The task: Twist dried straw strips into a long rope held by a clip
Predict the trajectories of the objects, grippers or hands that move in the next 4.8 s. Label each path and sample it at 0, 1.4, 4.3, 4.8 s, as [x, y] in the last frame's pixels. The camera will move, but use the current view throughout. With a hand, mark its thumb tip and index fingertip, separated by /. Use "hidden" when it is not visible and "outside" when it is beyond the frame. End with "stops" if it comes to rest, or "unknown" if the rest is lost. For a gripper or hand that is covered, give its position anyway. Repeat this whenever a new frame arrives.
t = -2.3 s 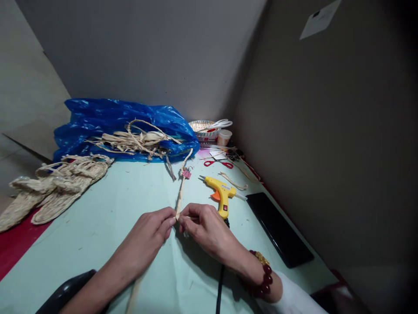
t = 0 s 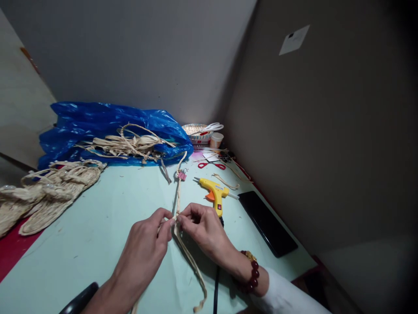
dried straw strip: hidden hidden [225, 155] [217, 167]
left hand: [174, 219]/[174, 231] [186, 222]/[183, 221] [185, 214]/[177, 226] unknown
right hand: [180, 218]/[181, 226] [181, 220]/[181, 223] [228, 165]/[225, 164] [216, 165]/[213, 167]

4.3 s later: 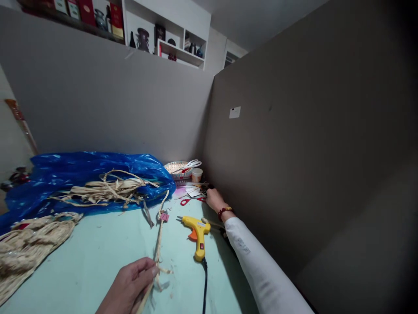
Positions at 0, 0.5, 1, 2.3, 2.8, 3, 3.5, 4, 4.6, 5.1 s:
twisted straw rope: [158, 249] [158, 250] [158, 252] [161, 254] [162, 255] [160, 254] [161, 259] [157, 259] [158, 257] [154, 259]
dried straw strip: [205, 190] [195, 205] [185, 247] [168, 272] [168, 272] [166, 274] [167, 278] [165, 283] hidden hidden
right hand: [208, 199]/[206, 198] [194, 204]/[192, 206] [176, 234]/[177, 237] [164, 270]/[173, 292] [166, 269]/[166, 292] [167, 269]/[166, 292] [168, 277]/[168, 296] [162, 278]/[158, 298] [163, 280]/[163, 290] [167, 283]/[167, 289]

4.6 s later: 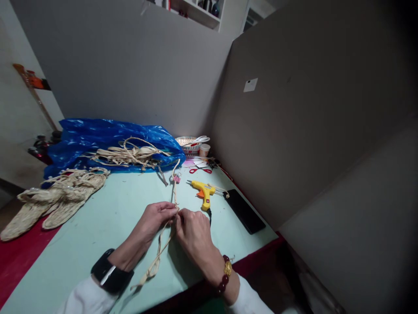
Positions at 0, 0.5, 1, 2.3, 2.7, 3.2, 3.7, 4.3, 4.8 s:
left hand: [180, 211]/[178, 211] [178, 209]/[176, 210] [177, 212]/[175, 213] [177, 212]/[173, 212] [174, 214]/[175, 215] [178, 213]/[180, 221] [178, 229]/[186, 231] [183, 211]/[181, 216] [177, 215]/[178, 221]
right hand: [180, 215]/[179, 222] [183, 215]/[182, 220] [178, 215]/[178, 224] [176, 213]/[173, 223] [177, 214]/[172, 217] [179, 212]/[175, 219] [180, 212]/[181, 220] [181, 213]/[175, 219] [182, 216]/[182, 224]

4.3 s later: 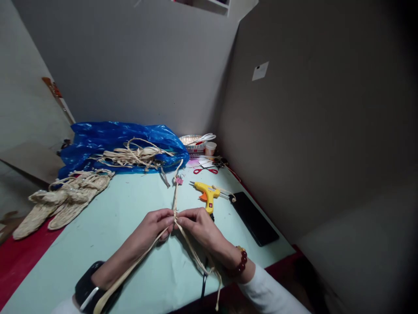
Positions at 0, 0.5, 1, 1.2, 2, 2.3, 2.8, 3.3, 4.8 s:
left hand: [180, 218]/[179, 222] [175, 221]/[177, 227] [175, 221]/[180, 222] [175, 221]/[180, 222] [175, 220]/[180, 214] [174, 220]/[179, 214] [172, 220]/[171, 224] [176, 221]/[174, 232] [173, 223]/[176, 231]
right hand: [178, 219]/[172, 225] [180, 223]/[181, 230] [179, 241]/[172, 232] [177, 242]/[170, 232] [170, 222]/[168, 222] [172, 219]/[169, 221] [175, 220]/[174, 224] [177, 220]/[175, 227] [176, 225]/[169, 228]

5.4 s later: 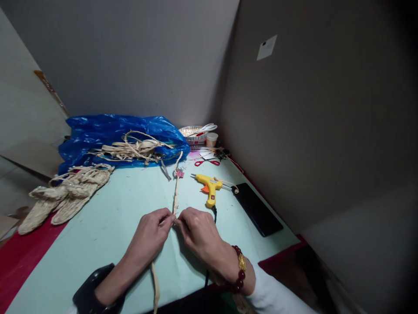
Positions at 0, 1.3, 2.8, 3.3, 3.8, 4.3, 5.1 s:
left hand: [174, 215]/[174, 227] [174, 217]/[178, 226] [175, 219]/[173, 232] [175, 222]/[177, 232] [179, 225]/[179, 236] [181, 221]/[177, 238] [180, 216]/[175, 223]
right hand: [179, 220]/[181, 226] [171, 217]/[173, 221] [178, 216]/[175, 224] [176, 217]/[176, 223] [178, 216]/[176, 221] [179, 216]/[179, 219] [181, 220]/[183, 234]

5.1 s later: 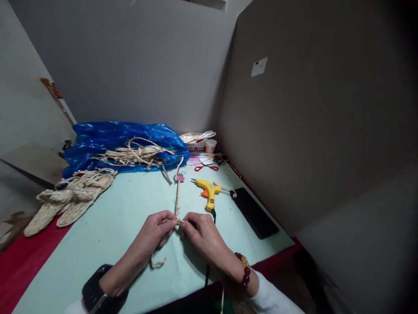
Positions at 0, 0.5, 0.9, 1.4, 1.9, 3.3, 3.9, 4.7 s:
twisted straw rope: [177, 211] [178, 211] [179, 211] [175, 210] [177, 207] [179, 205] [180, 206] [181, 203]
left hand: [181, 218]/[177, 226] [181, 220]/[177, 228] [183, 223]/[179, 224] [178, 219]/[177, 221] [179, 217]/[179, 222] [178, 222]/[178, 230] [181, 225]/[182, 232] [184, 215]/[183, 221]
right hand: [182, 222]/[184, 236] [183, 237]/[179, 236] [189, 258]/[176, 235] [183, 228]/[184, 233] [183, 213]/[182, 223] [183, 217]/[182, 224] [183, 218]/[183, 223] [183, 212]/[182, 220]

